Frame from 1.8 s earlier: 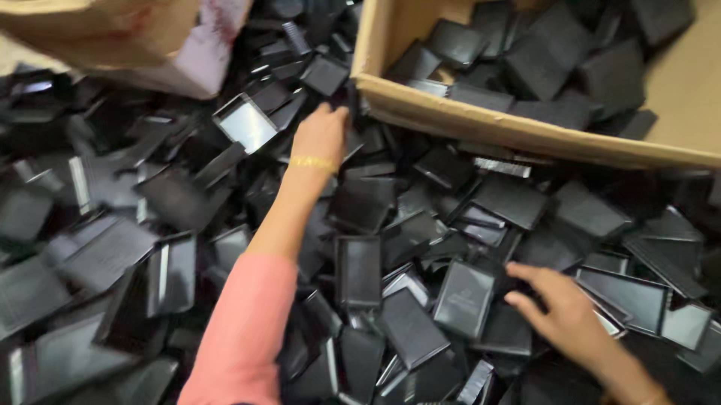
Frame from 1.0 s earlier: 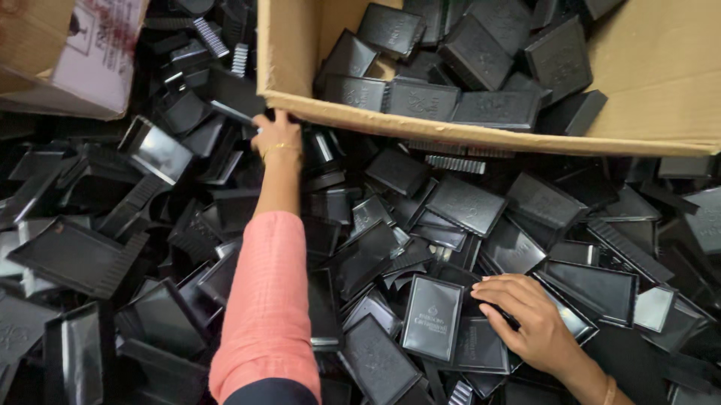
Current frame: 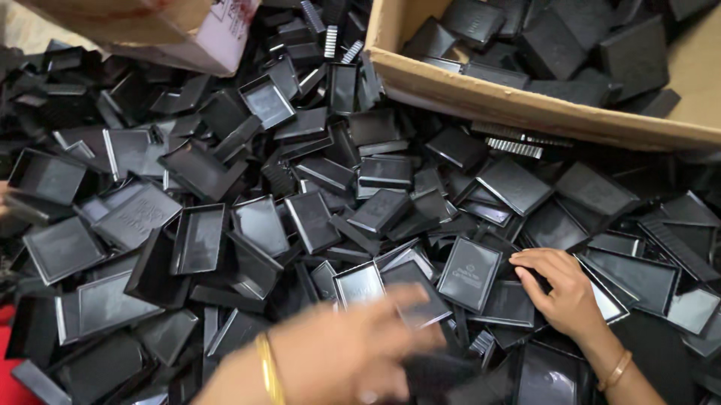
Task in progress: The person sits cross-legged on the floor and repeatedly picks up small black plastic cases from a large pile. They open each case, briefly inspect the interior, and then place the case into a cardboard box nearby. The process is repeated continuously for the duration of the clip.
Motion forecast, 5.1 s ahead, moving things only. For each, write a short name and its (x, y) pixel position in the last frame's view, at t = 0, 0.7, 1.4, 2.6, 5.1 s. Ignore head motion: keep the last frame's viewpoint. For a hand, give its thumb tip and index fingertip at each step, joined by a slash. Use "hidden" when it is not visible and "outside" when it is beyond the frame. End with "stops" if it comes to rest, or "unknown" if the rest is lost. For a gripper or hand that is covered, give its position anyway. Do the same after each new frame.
black plastic case tray: (267, 102) (263, 128) (325, 263) hidden hidden
left hand: (382, 367)/(418, 332) (257, 149)/(261, 139) (295, 168)/(300, 156) (340, 268)/(350, 248) unknown
right hand: (519, 273)/(516, 261) (523, 280)/(520, 269) (522, 275)/(519, 264) (508, 258)/(507, 250) (540, 270)/(538, 266)

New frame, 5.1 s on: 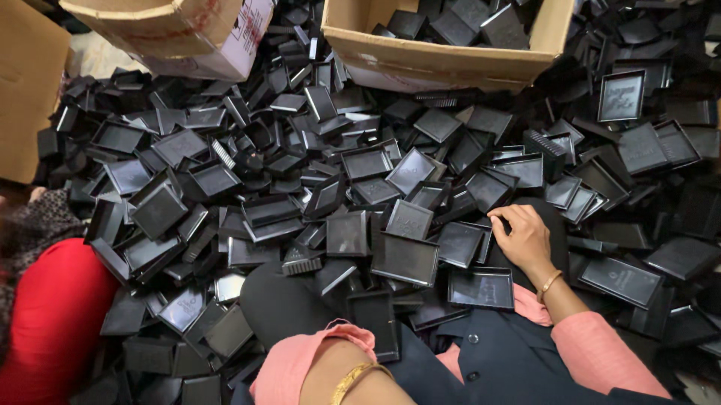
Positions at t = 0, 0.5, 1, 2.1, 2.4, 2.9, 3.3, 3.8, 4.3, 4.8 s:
black plastic case: hidden hidden hidden (352, 269) (385, 247) (391, 283) hidden hidden hidden hidden
black plastic case: hidden hidden hidden hidden hidden hidden hidden (345, 272) (312, 321) (385, 299)
black plastic case lid: hidden hidden hidden hidden hidden hidden hidden hidden (346, 190) (391, 266)
right hand: (494, 219)/(492, 216) (498, 217)/(497, 215) (498, 219)/(497, 215) (419, 295)/(420, 221) (403, 296)/(405, 232) (405, 303)/(397, 286) (403, 215)/(410, 203) (443, 258)/(429, 235) (358, 247)/(352, 237) (399, 299)/(398, 240)

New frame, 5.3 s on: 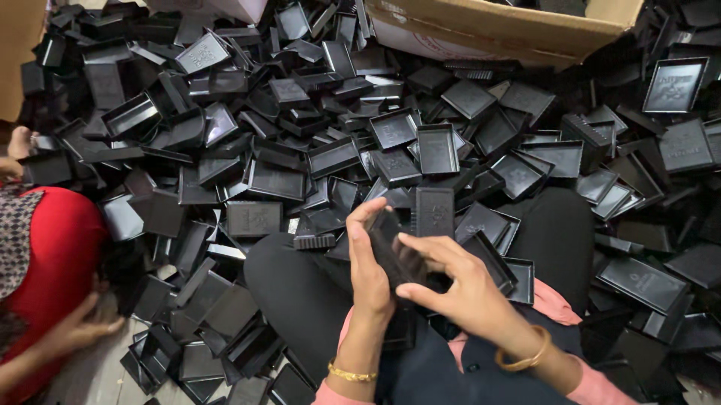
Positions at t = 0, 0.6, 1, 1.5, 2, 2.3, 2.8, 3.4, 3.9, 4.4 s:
black plastic case: (394, 253) (371, 251) hidden hidden hidden hidden hidden hidden hidden hidden
black ribbed plastic case: hidden hidden hidden (324, 264) (386, 246) (380, 237) (355, 267) hidden hidden hidden
black ribbed plastic case: (333, 158) (333, 158) (333, 158) (333, 158) (333, 158) (333, 158) (333, 158) (342, 172) (341, 210) (363, 217)
black plastic case lid: hidden hidden hidden hidden (399, 166) (399, 166) (399, 166) (402, 170) (384, 188) (374, 220)
left hand: (350, 229)/(378, 209) (330, 248)/(333, 247) (330, 254)/(320, 223) (280, 246)/(283, 231) (357, 216)/(369, 206) (326, 212)/(359, 195) (291, 244)/(329, 253) (373, 201)/(365, 196) (322, 198)/(325, 182) (336, 192)/(351, 170)
right hand: (409, 295)/(405, 242) (401, 251)/(400, 233) (395, 217)/(376, 195) (404, 220)/(402, 209) (397, 272)/(396, 217) (389, 276)/(390, 220) (389, 300)/(392, 266) (399, 166)/(392, 143) (392, 209)/(392, 171) (380, 242)/(377, 194)

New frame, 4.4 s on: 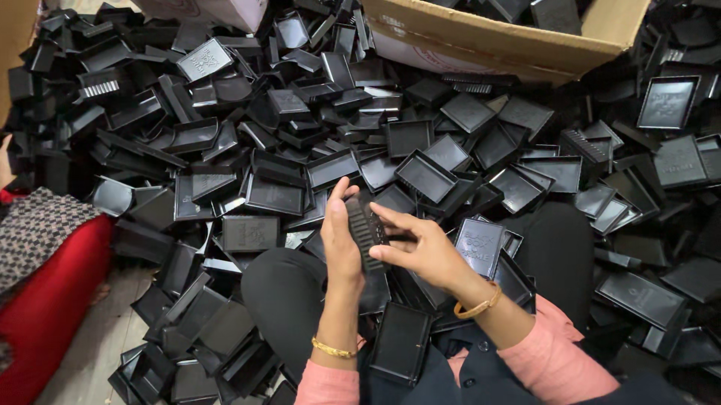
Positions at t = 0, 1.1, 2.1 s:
black plastic case: (380, 171) (388, 180) (403, 239)
left hand: (333, 204)/(348, 181) (402, 198)/(391, 184) (356, 206)/(389, 189)
right hand: (379, 255)/(375, 205) (440, 123)/(444, 99) (411, 258)/(417, 211)

